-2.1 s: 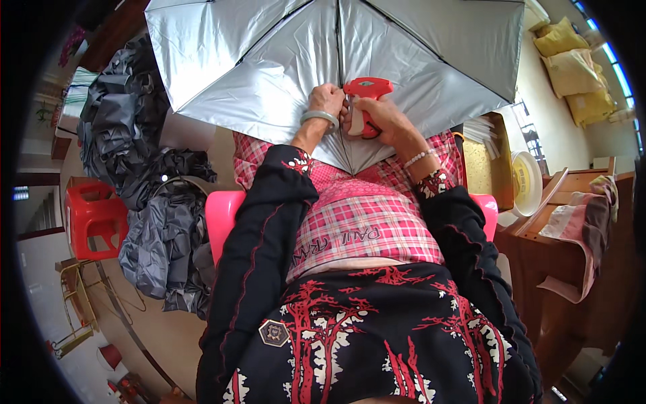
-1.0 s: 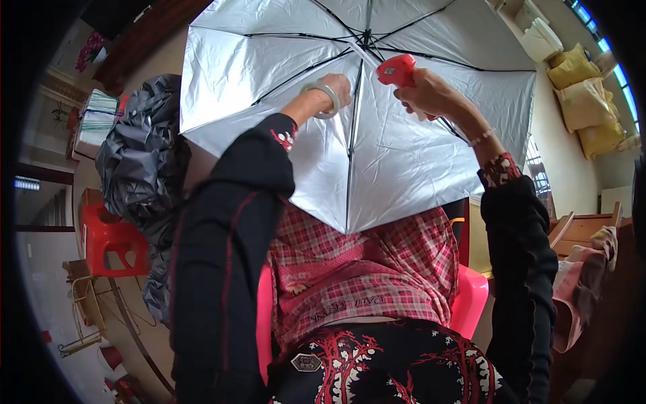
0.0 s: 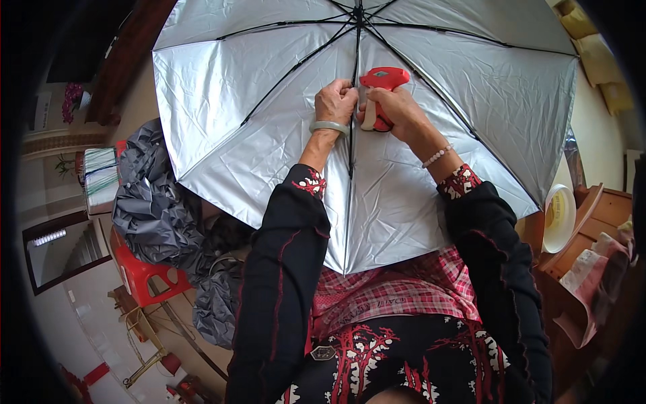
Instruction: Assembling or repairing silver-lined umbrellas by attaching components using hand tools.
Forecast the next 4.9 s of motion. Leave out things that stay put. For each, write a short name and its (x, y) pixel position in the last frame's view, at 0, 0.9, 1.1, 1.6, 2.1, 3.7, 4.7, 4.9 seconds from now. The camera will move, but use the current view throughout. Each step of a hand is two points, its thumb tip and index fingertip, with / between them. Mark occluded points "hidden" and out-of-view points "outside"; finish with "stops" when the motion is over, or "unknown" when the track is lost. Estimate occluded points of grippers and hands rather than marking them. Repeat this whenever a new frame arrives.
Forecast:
silver-lined umbrella: (360, 81) (359, 79) (359, 80) (361, 78) (359, 82) (351, 80) stops
right hand: (371, 93)/(368, 94) (377, 90)/(369, 93) (377, 91)/(370, 93) (386, 89)/(375, 92) (377, 90)/(371, 91) (371, 84)/(362, 86) stops

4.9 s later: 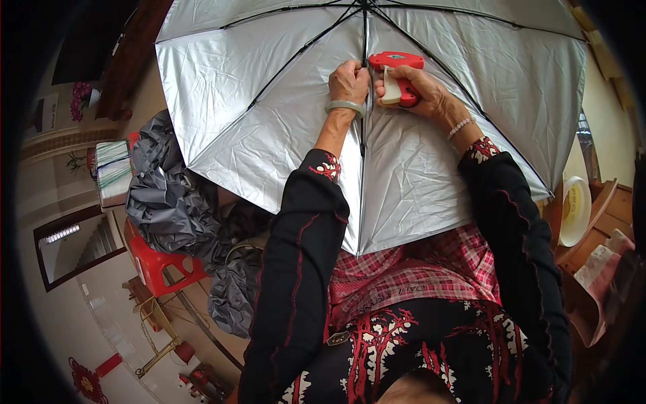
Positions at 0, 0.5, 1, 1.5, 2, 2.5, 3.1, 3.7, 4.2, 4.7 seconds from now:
red tagging gun: (397, 73) (394, 69) (430, 48) (392, 72) (399, 75) (401, 70) (405, 71) (402, 72) (401, 71) (401, 66)
left hand: (362, 70)/(360, 67) (365, 71)/(363, 68) (340, 56)/(333, 54) (366, 72)/(363, 68) (368, 70)/(365, 65) (370, 70)/(368, 66) (342, 53)/(333, 49) (367, 69)/(363, 64) (370, 68)/(367, 61) (371, 69)/(370, 68)
right hand: (390, 70)/(380, 72) (383, 73)/(379, 76) (422, 51)/(416, 55) (380, 76)/(378, 77) (392, 70)/(381, 71) (389, 76)/(382, 78) (395, 73)/(391, 76) (393, 70)/(384, 69) (393, 68)/(383, 70) (391, 67)/(391, 73)

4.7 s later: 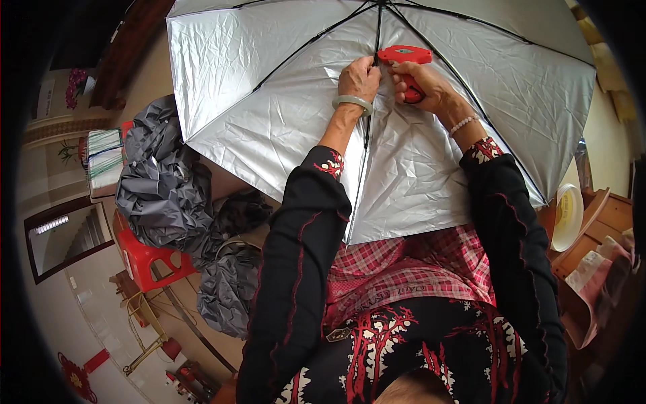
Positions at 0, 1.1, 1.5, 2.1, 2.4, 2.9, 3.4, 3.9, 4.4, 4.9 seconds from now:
red tagging gun: (406, 67) (398, 73) (407, 74) (403, 71) (406, 69) (434, 58) (392, 70) (399, 73) stops
left hand: (375, 68)/(374, 67) (369, 69)/(365, 65) (371, 69)/(369, 67) (372, 70)/(371, 67) (374, 70)/(372, 67) (334, 50)/(329, 46) (363, 67)/(359, 59) (365, 66)/(362, 60) (365, 65)/(364, 60) (367, 67)/(366, 64)
right hand: (396, 67)/(395, 72) (384, 74)/(379, 74) (402, 69)/(389, 73) (396, 68)/(386, 71) (397, 72)/(387, 74) (422, 60)/(413, 60) (378, 70)/(374, 71) (392, 69)/(382, 70) (394, 69)/(382, 71) (386, 72)/(381, 74)

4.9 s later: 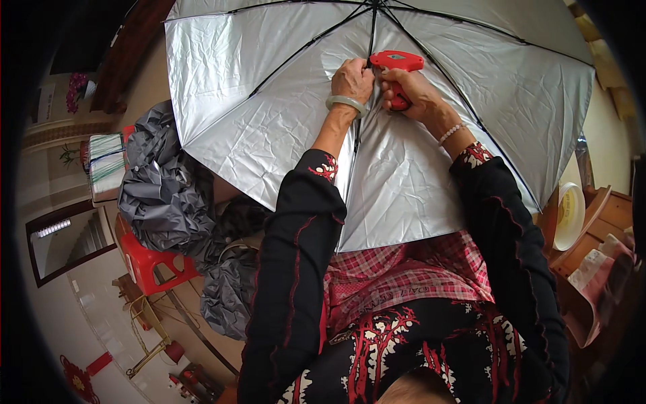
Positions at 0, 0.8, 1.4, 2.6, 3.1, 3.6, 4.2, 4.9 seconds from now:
red tagging gun: (398, 72) (392, 74) (400, 76) (399, 76) (399, 75) (399, 72) (434, 58) (393, 76)
left hand: (365, 71)/(363, 67) (367, 73)/(361, 69) (366, 70)/(363, 63) (370, 71)/(367, 66) (365, 70)/(362, 65) (369, 69)/(366, 66) (328, 52)/(321, 49) (361, 70)/(358, 63)
right hand: (384, 75)/(379, 77) (379, 76)/(376, 76) (395, 72)/(382, 73) (392, 72)/(381, 76) (395, 74)/(383, 78) (389, 75)/(388, 79) (422, 62)/(416, 64) (384, 73)/(377, 74)

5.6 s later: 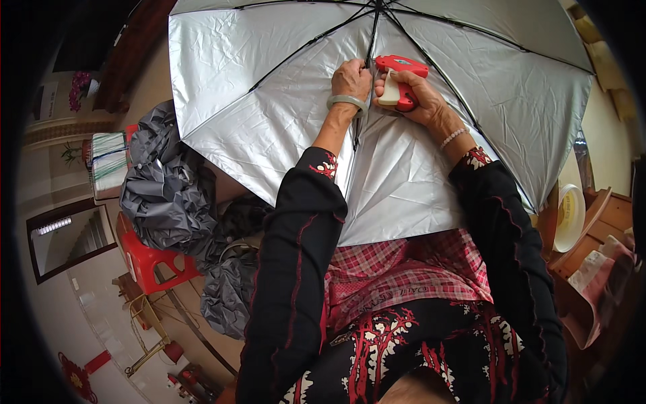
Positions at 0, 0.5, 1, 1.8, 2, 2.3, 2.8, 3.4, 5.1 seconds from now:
silver-lined umbrella: (376, 69) (375, 69) (376, 66) (380, 62) (368, 58) (382, 42) (394, 49) (395, 78) (315, 61)
red tagging gun: (400, 77) (399, 77) (396, 76) (435, 69) (560, 81) (598, 197) (526, 220) (521, 235) (521, 235)
left hand: (364, 68)/(362, 64) (363, 68)/(362, 64) (367, 70)/(366, 66) (365, 70)/(365, 67) (357, 67)/(358, 66) (354, 67)/(355, 63) (370, 100)/(369, 84) (419, 198)/(416, 181) (393, 217)/(382, 217)
right hand: (393, 74)/(382, 73) (394, 74)/(382, 73) (389, 74)/(379, 75) (431, 68)/(419, 71) (545, 73)/(527, 63) (584, 186)/(580, 172) (519, 225)/(519, 223) (562, 182)/(566, 186) outside

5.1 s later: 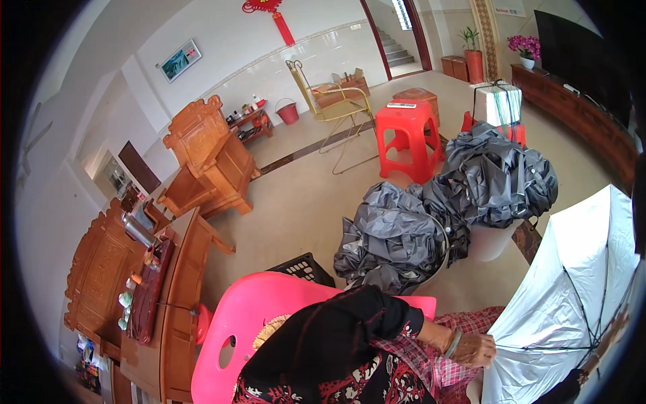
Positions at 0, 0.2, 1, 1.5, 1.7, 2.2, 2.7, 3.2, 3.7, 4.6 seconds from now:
silver-lined umbrella: (573, 308) (574, 308) (590, 343) hidden hidden hidden hidden hidden hidden (555, 362)
left hand: (481, 368)/(481, 361) (478, 369)/(476, 363) (445, 387)/(448, 384) (469, 373)/(478, 375) (501, 348)/(506, 354) (501, 382)/(500, 382) (492, 367)/(502, 363) (472, 380)/(479, 379) (542, 367)/(551, 352) (524, 343)/(529, 345)

